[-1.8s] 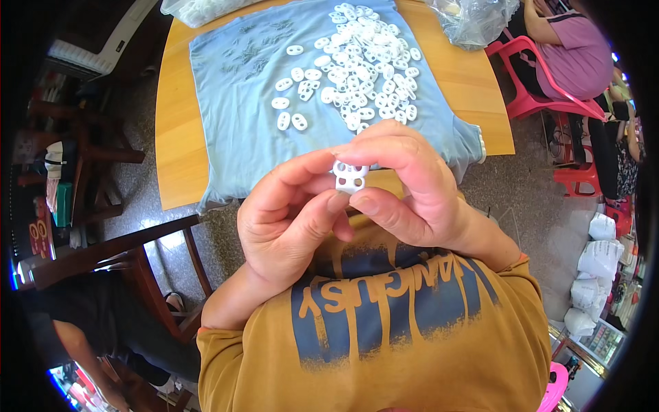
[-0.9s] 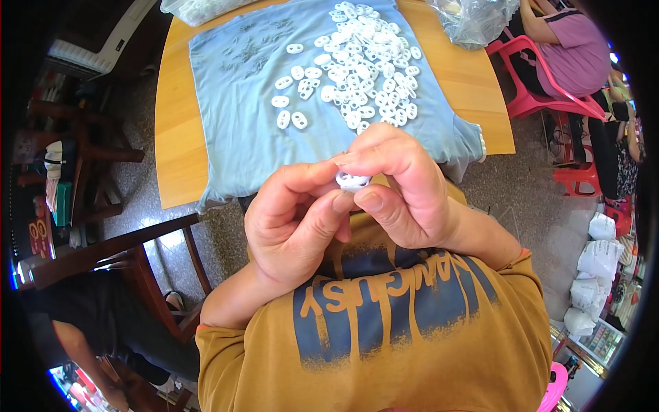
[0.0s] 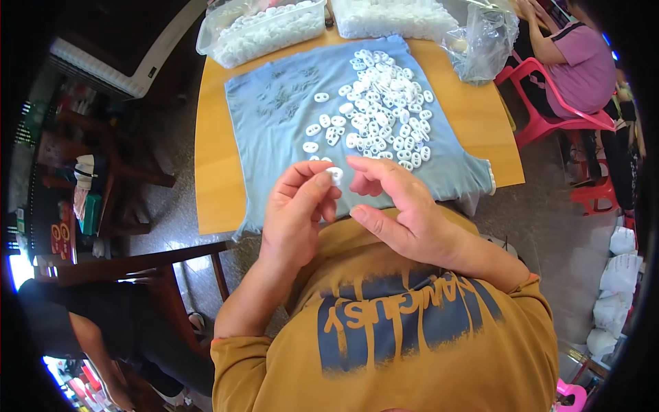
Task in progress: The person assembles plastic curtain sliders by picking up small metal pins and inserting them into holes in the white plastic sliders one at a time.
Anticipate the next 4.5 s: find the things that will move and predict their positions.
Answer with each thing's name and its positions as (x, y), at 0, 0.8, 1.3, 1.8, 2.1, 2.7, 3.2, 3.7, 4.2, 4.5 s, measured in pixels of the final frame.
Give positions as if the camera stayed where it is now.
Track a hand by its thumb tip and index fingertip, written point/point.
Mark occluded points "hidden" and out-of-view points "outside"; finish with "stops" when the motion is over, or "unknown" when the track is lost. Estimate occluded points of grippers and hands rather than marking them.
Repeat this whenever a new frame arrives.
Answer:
small metal spring pin: hidden hidden hidden hidden hidden (335, 187) (344, 196) (346, 195) (345, 190) (350, 188)
left hand: (321, 170)/(326, 163) (292, 106)/(295, 101) (276, 106)/(278, 100) (277, 110)/(275, 106) (273, 112)/(273, 108) (324, 182)/(321, 162) (323, 190)/(323, 171) (337, 204)/(319, 180) (339, 198)/(315, 180) (339, 198)/(344, 192)
right hand: (359, 207)/(351, 166) (346, 235)/(345, 228) (346, 236)/(345, 230) (348, 236)/(347, 229) (347, 233)/(347, 228) (344, 191)/(333, 177) (355, 198)/(347, 187) (356, 197)/(349, 189) (357, 193)/(350, 184) (357, 190)/(351, 180)

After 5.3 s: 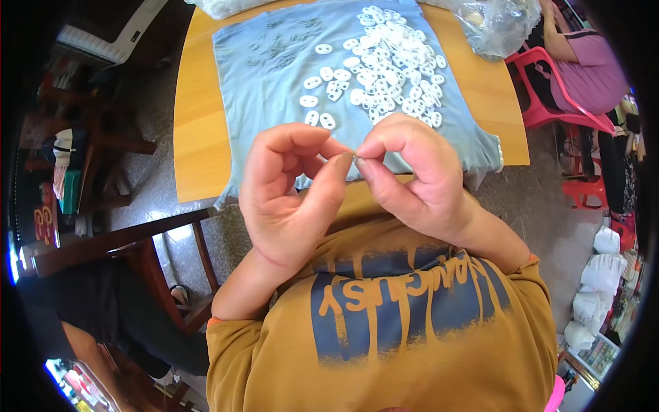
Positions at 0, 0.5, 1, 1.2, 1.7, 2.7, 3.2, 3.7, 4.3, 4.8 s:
small metal spring pin: (354, 156) (352, 165) (355, 172) (359, 172) (366, 173) (390, 145) (392, 152) (388, 154) (389, 157) (397, 164)
white plastic slider insert: hidden hidden hidden hidden hidden (360, 119) (388, 161) (388, 163) (389, 165) (380, 165)
left hand: (341, 161)/(316, 131) (338, 168)/(323, 159) (339, 169)/(328, 160) (332, 165)/(330, 156) (277, 61)/(274, 53) (348, 121)/(346, 121) (368, 150)/(389, 162) (374, 155)/(390, 158) (380, 154)/(385, 154) (366, 164)/(371, 141)
right hand: (366, 159)/(368, 148) (364, 173)/(357, 158) (362, 171)/(372, 164) (366, 166)/(373, 166) (376, 170)/(383, 167) (397, 147)/(401, 143) (402, 156)/(407, 148) (402, 157)/(407, 152) (403, 162)/(401, 154) (411, 168)/(409, 158)

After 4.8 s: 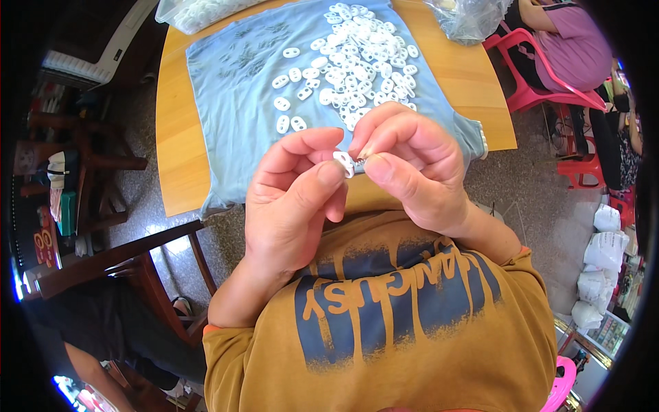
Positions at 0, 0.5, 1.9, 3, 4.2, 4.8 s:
small metal spring pin: (359, 162) (355, 165) (351, 169) (352, 159) (304, 148) (256, 142)
white plastic slider insert: (344, 164) (343, 169) (343, 168) (340, 156) (295, 151) (253, 151)
left hand: (329, 164)/(333, 141) (328, 170)/(326, 149) (338, 174)/(331, 156) (333, 176)/(325, 152) (292, 158)/(287, 141) (245, 156)/(241, 140)
right hand: (374, 164)/(372, 154) (368, 167)/(367, 160) (359, 169)/(366, 161) (358, 165)/(364, 154) (319, 129)/(318, 124) (281, 85)/(281, 78)

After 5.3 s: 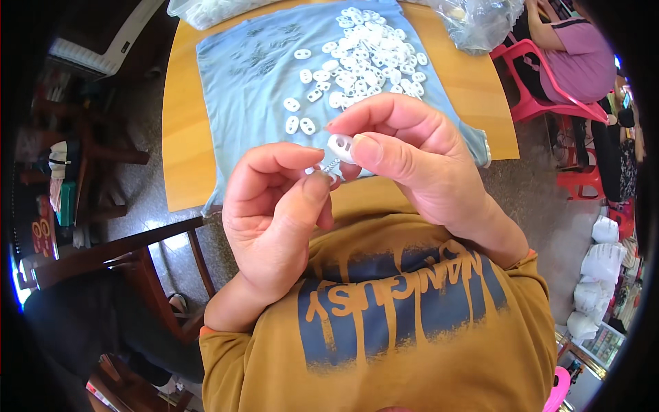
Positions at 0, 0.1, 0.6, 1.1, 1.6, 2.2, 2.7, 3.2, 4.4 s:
white plastic slider insert: (323, 174) (326, 173) (320, 176) (326, 172) (327, 170) (347, 175) (352, 178) (359, 181) (363, 192)
white oval slider shell: (343, 147) (347, 148) (336, 154) (342, 156) (340, 163) (352, 159) (356, 162) (358, 167) (363, 183)
left hand: (315, 176)/(308, 150) (320, 176)/(313, 151) (315, 180)/(307, 155) (326, 177)/(312, 148) (328, 178)/(313, 150) (335, 187)/(324, 127) (333, 192)/(336, 135) (343, 198)/(332, 144) (351, 207)/(338, 168)
right hand: (367, 141)/(335, 126) (371, 144)/(339, 127) (355, 162)/(337, 135) (352, 166)/(342, 139) (352, 169)/(343, 147) (358, 188)/(343, 144) (359, 197)/(347, 145) (361, 194)/(345, 146) (366, 196)/(351, 166)

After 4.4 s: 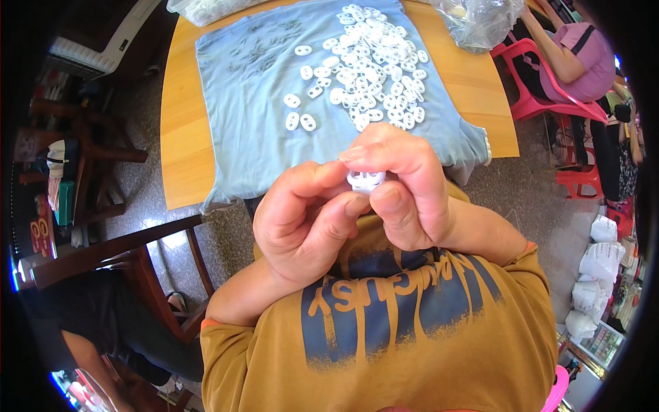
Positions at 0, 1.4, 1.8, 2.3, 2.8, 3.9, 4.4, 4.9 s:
small metal spring pin: hidden hidden hidden hidden (333, 42) (346, 38) (342, 29) (338, 31)
white plastic slider insert: hidden (316, 106) (316, 106) (316, 106) hidden (308, 83) (326, 55) (328, 57)
left hand: (353, 202)/(340, 162) outside (257, 60)/(265, 42) (275, 53)/(280, 40) (308, 49)/(319, 28) (303, 68)/(305, 60) (322, 36)/(320, 27) (326, 42)/(324, 30)
right hand: (369, 191)/(354, 160) (361, 44)/(349, 37) (356, 42)/(343, 36) (355, 44)/(341, 31) (345, 44)/(337, 47) (353, 36)/(351, 38) (352, 27)/(346, 32) (350, 29)/(344, 34)

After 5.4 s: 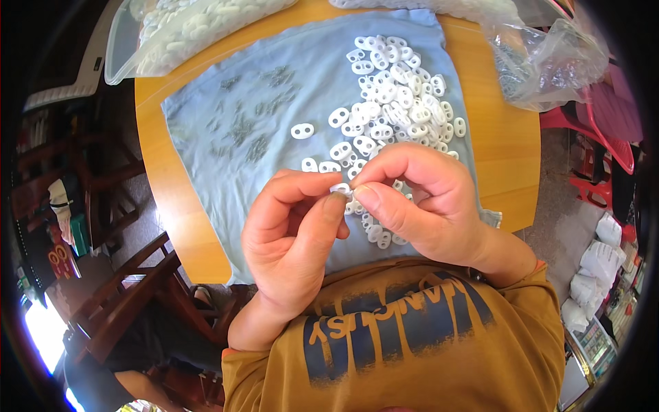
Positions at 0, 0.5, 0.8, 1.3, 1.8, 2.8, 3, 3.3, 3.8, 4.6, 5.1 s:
small metal spring pin: (351, 193) hidden hidden hidden (346, 190) (262, 187) (255, 186) (257, 179) (298, 141) (306, 154) hidden
white plastic slider insert: (341, 191) (347, 189) (345, 188) (342, 186) (335, 187) (263, 189) (258, 188) (258, 183) (294, 150) (305, 161) (315, 163)
white oval slider shell: (302, 131) (302, 131) (302, 131) (302, 131) (302, 131) (309, 129) (315, 128) (305, 127) (322, 141) (329, 149) (328, 152)
left hand: (336, 199)/(331, 176) (342, 199)/(340, 181) (338, 194)/(334, 175) (336, 196)/(331, 175) (333, 203)/(320, 175) (249, 198)/(242, 179) (240, 196)/(233, 176) (242, 186)/(236, 169) (272, 155)/(270, 114) (289, 166)/(281, 135) (301, 175)/(292, 141)
right hand: (368, 193)/(361, 188) (366, 192)/(365, 190) (361, 190)/(359, 186) (360, 185)/(353, 179) (359, 191)/(354, 178) (317, 136)/(303, 124) (322, 133)/(308, 124) (317, 131)/(310, 123) (331, 122)/(294, 112) (339, 137)/(298, 126) (340, 145)/(312, 123)

